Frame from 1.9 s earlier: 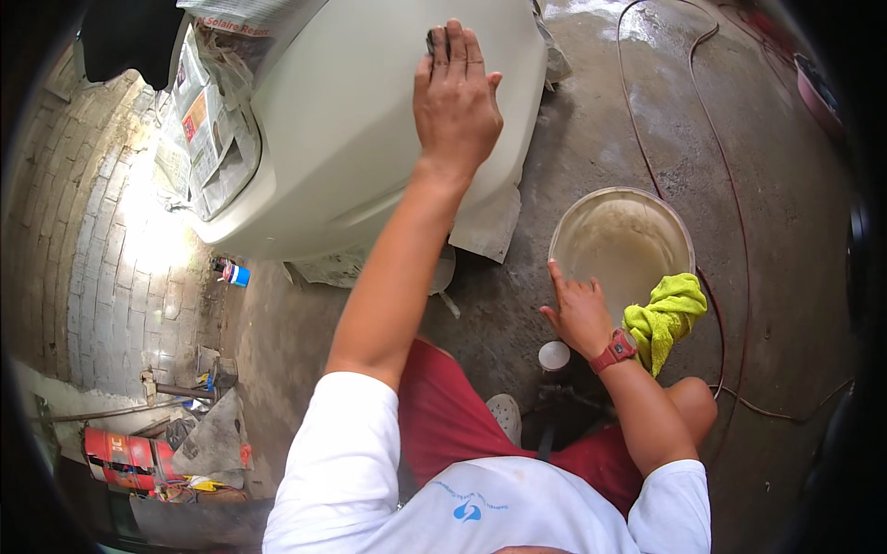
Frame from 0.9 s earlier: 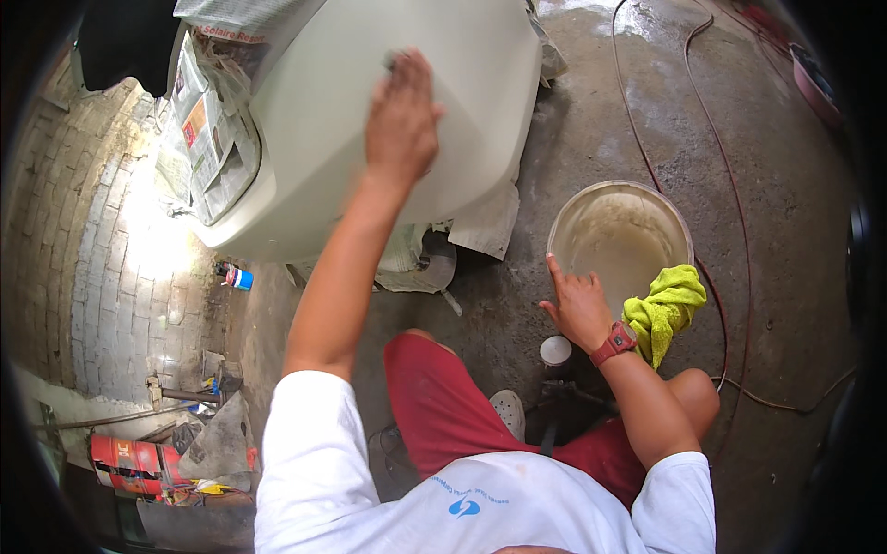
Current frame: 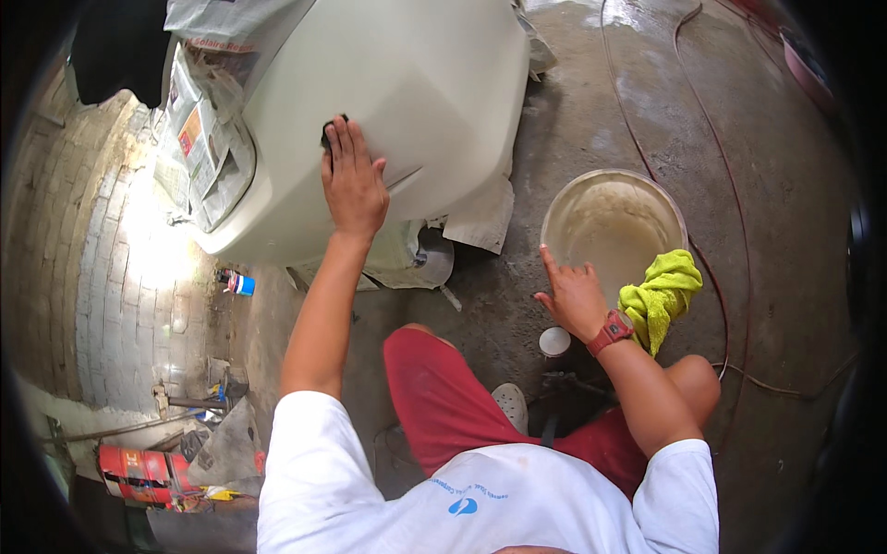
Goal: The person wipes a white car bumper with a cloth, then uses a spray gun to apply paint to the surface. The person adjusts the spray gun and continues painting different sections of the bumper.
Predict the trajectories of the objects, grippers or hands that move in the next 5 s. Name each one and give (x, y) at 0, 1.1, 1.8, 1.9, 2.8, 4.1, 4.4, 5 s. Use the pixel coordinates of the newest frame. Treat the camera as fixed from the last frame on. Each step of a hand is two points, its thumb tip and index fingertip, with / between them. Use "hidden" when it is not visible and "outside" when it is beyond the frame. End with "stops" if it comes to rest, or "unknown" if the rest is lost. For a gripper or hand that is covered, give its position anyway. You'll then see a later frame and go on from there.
small black sandpaper piece: (333, 130) hidden (599, 261) (594, 260) (594, 260) (594, 260) (594, 260) hidden
yellow-green cloth: (661, 296) (598, 266) (292, 183) (290, 183) (404, 130) (440, 192) (410, 212) (418, 137)
left hand: (371, 154)/(346, 118) (517, 254)/(579, 240) (317, 162)/(266, 164) (327, 162)/(275, 156) (445, 146)/(431, 108) (461, 218)/(450, 191) (433, 199)/(403, 203) (389, 134)/(347, 151)
right hand: (539, 298)/(544, 244) (576, 299)/(581, 261) (587, 285)/(602, 266) stops

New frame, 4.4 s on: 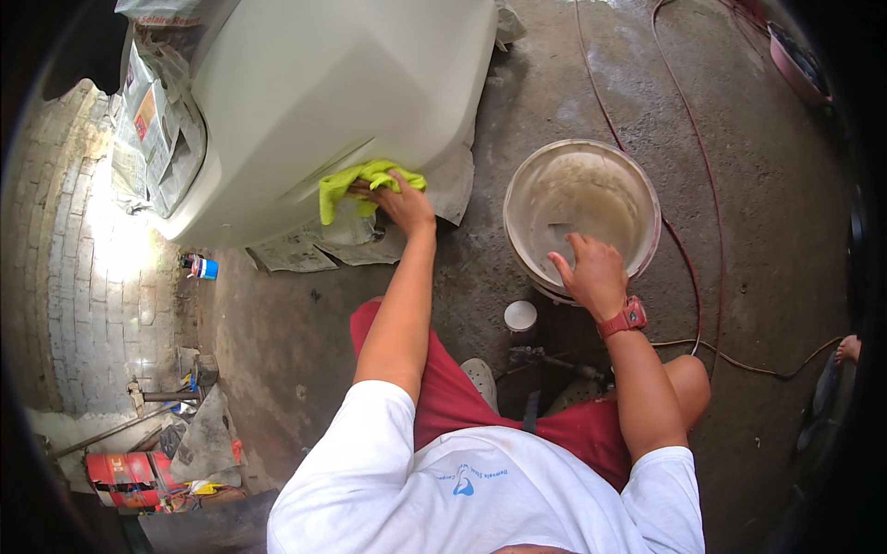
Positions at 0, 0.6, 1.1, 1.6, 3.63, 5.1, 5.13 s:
yellow-green cloth: (366, 184) (372, 105) (452, 132) (394, 186) (463, 251) (635, 268) (641, 267)
white plastic bucket: (582, 216) (582, 216) (582, 216) (582, 216) (583, 224) (602, 214) (609, 211)
left hand: (390, 170)/(359, 175) (342, 103)/(298, 123) (481, 152)/(460, 112) (380, 176)/(369, 172) (431, 227)/(442, 211) (633, 292)/(629, 256) (634, 290)/(635, 255)
right hand: (555, 258)/(570, 242) (556, 257)/(572, 241) (555, 257)/(572, 240) (555, 258)/(571, 242) (632, 214)/(648, 202) (659, 233)/(664, 235) (665, 233)/(669, 235)

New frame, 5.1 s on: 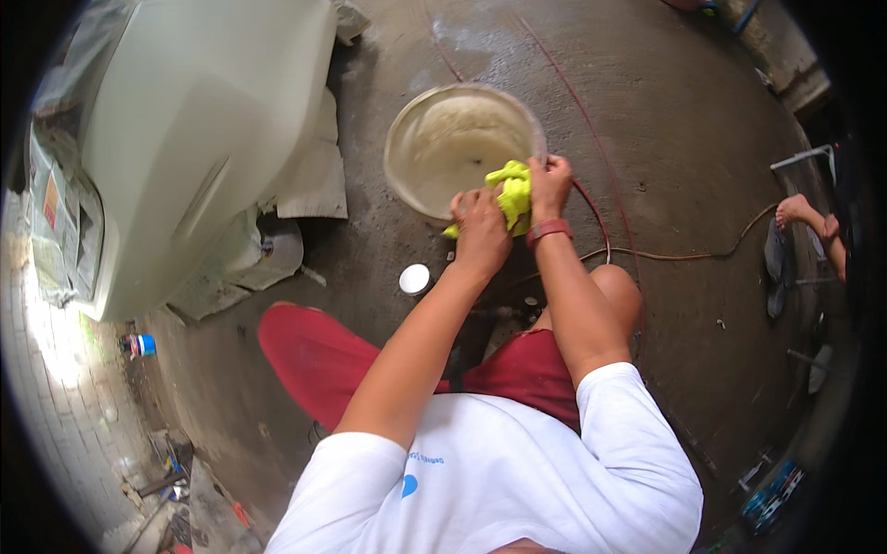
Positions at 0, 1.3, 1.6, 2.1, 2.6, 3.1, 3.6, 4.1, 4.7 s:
yellow-green cloth: (509, 193) (539, 179) stops
white plastic bucket: (464, 154) (484, 137) stops
metal spray gun with paint cup: (416, 285) (437, 298) (384, 255) (309, 263) (254, 247) (220, 250) (211, 253) (225, 222) (257, 243)
left hand: (513, 217)/(501, 184) (312, 331)/(293, 314) (312, 321)/(297, 308) (389, 314)/(396, 302) (377, 299)/(367, 288) (263, 276)/(255, 260) (189, 191)/(165, 217) (168, 185)/(146, 218) (215, 224)/(173, 225)
right hand: (531, 157)/(539, 158) (452, 323)/(457, 313) (411, 289)/(417, 271) (336, 295)/(323, 268) (279, 282)/(274, 243) (250, 259)/(247, 242) (250, 263)/(243, 250) (274, 215)/(261, 229) (321, 223)/(311, 231)

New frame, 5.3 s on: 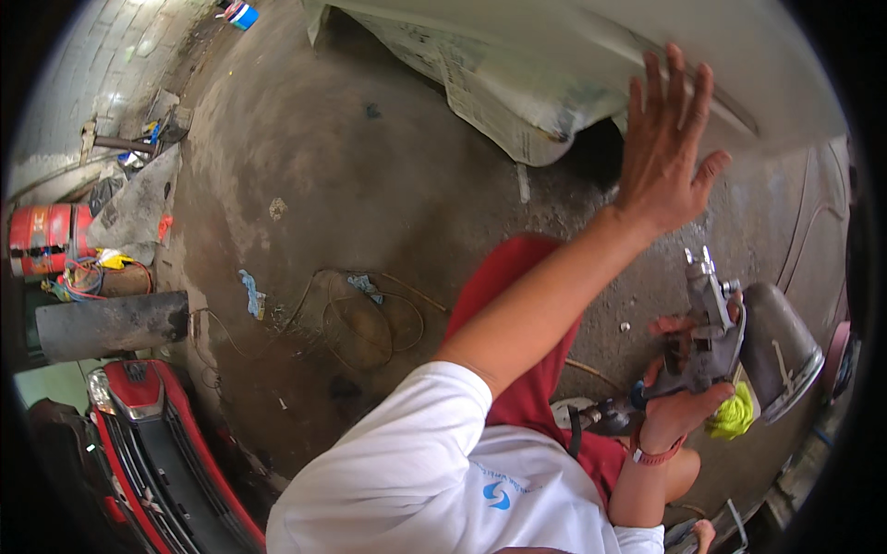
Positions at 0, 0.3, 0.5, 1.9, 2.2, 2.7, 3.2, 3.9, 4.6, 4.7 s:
metal spray gun with paint cup: (735, 343) (753, 313) (768, 317) (779, 359) (834, 364) (826, 388) (775, 342) (769, 328) (764, 318) (765, 316)
left hand: (733, 166)/(696, 64) (696, 102)/(625, 22) (731, 119)/(659, 23) (642, 26)/outside unknown
right hand: (736, 401)/(709, 310) (753, 383)/(731, 283) (768, 392)/(746, 284) (778, 417)/(759, 298) unknown

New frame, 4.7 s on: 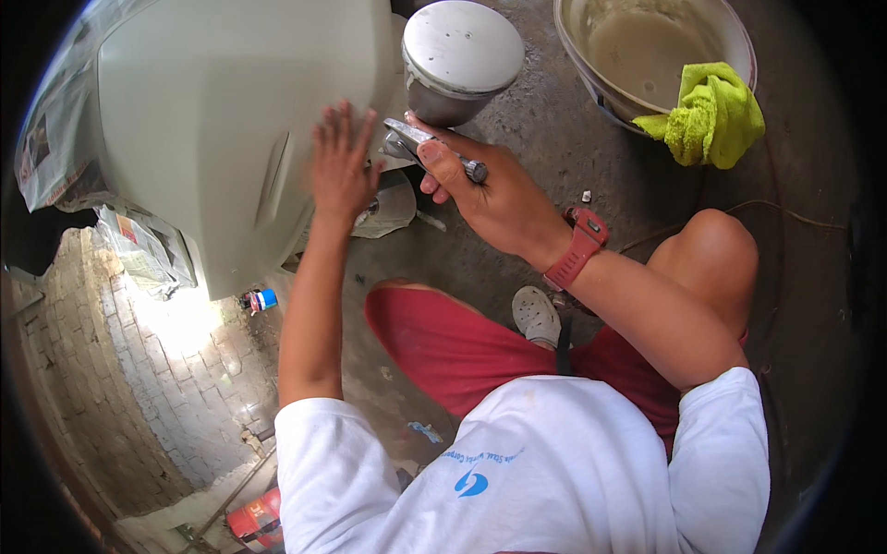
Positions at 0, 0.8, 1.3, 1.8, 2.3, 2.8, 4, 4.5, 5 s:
metal spray gun with paint cup: (438, 108) (449, 98) (433, 98) (394, 60) (407, 57) (468, 55) (420, 69) (415, 83) (422, 87)
left hand: (382, 160)/(371, 112) (362, 155)/(347, 105) (372, 152)/(364, 100) (205, 149)/(155, 151) (263, 32)/(218, 0) (406, 128)/(399, 80) (283, 64)/(258, 21) (185, 116)/(129, 113) (357, 138)/(334, 84)
right hand: (419, 157)/(413, 132) (431, 144)/(415, 120) (416, 144)/(398, 117) (368, 132)/(355, 97) (392, 125)/(371, 86) (452, 85)/(431, 76) (412, 121)/(386, 95) (413, 132)/(385, 105) (417, 130)/(390, 109)

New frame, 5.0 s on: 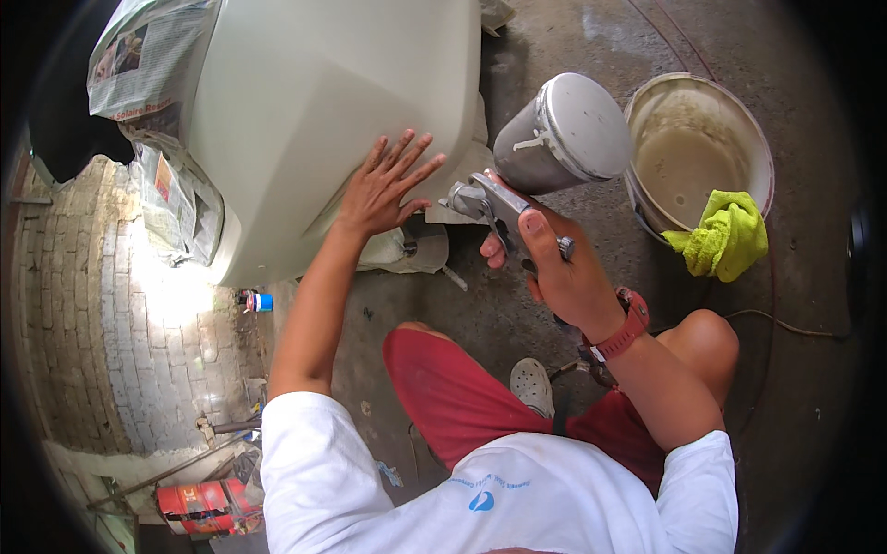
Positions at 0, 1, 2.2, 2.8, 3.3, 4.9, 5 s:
metal spray gun with paint cup: (527, 175) (529, 177) (539, 196) (543, 182) (517, 217) (513, 224) (514, 224)
left hand: (426, 186)/(425, 131) (437, 216)/(444, 173) (437, 209)/(391, 195) (453, 159)/(497, 143) (534, 311)/(547, 312) (452, 178)/(406, 155) (470, 177)/(430, 145)
right hand: (521, 210)/(490, 180) (527, 204)/(498, 186) (530, 203)/(504, 218) (536, 198)/(515, 195) (504, 239)/(489, 218) stops

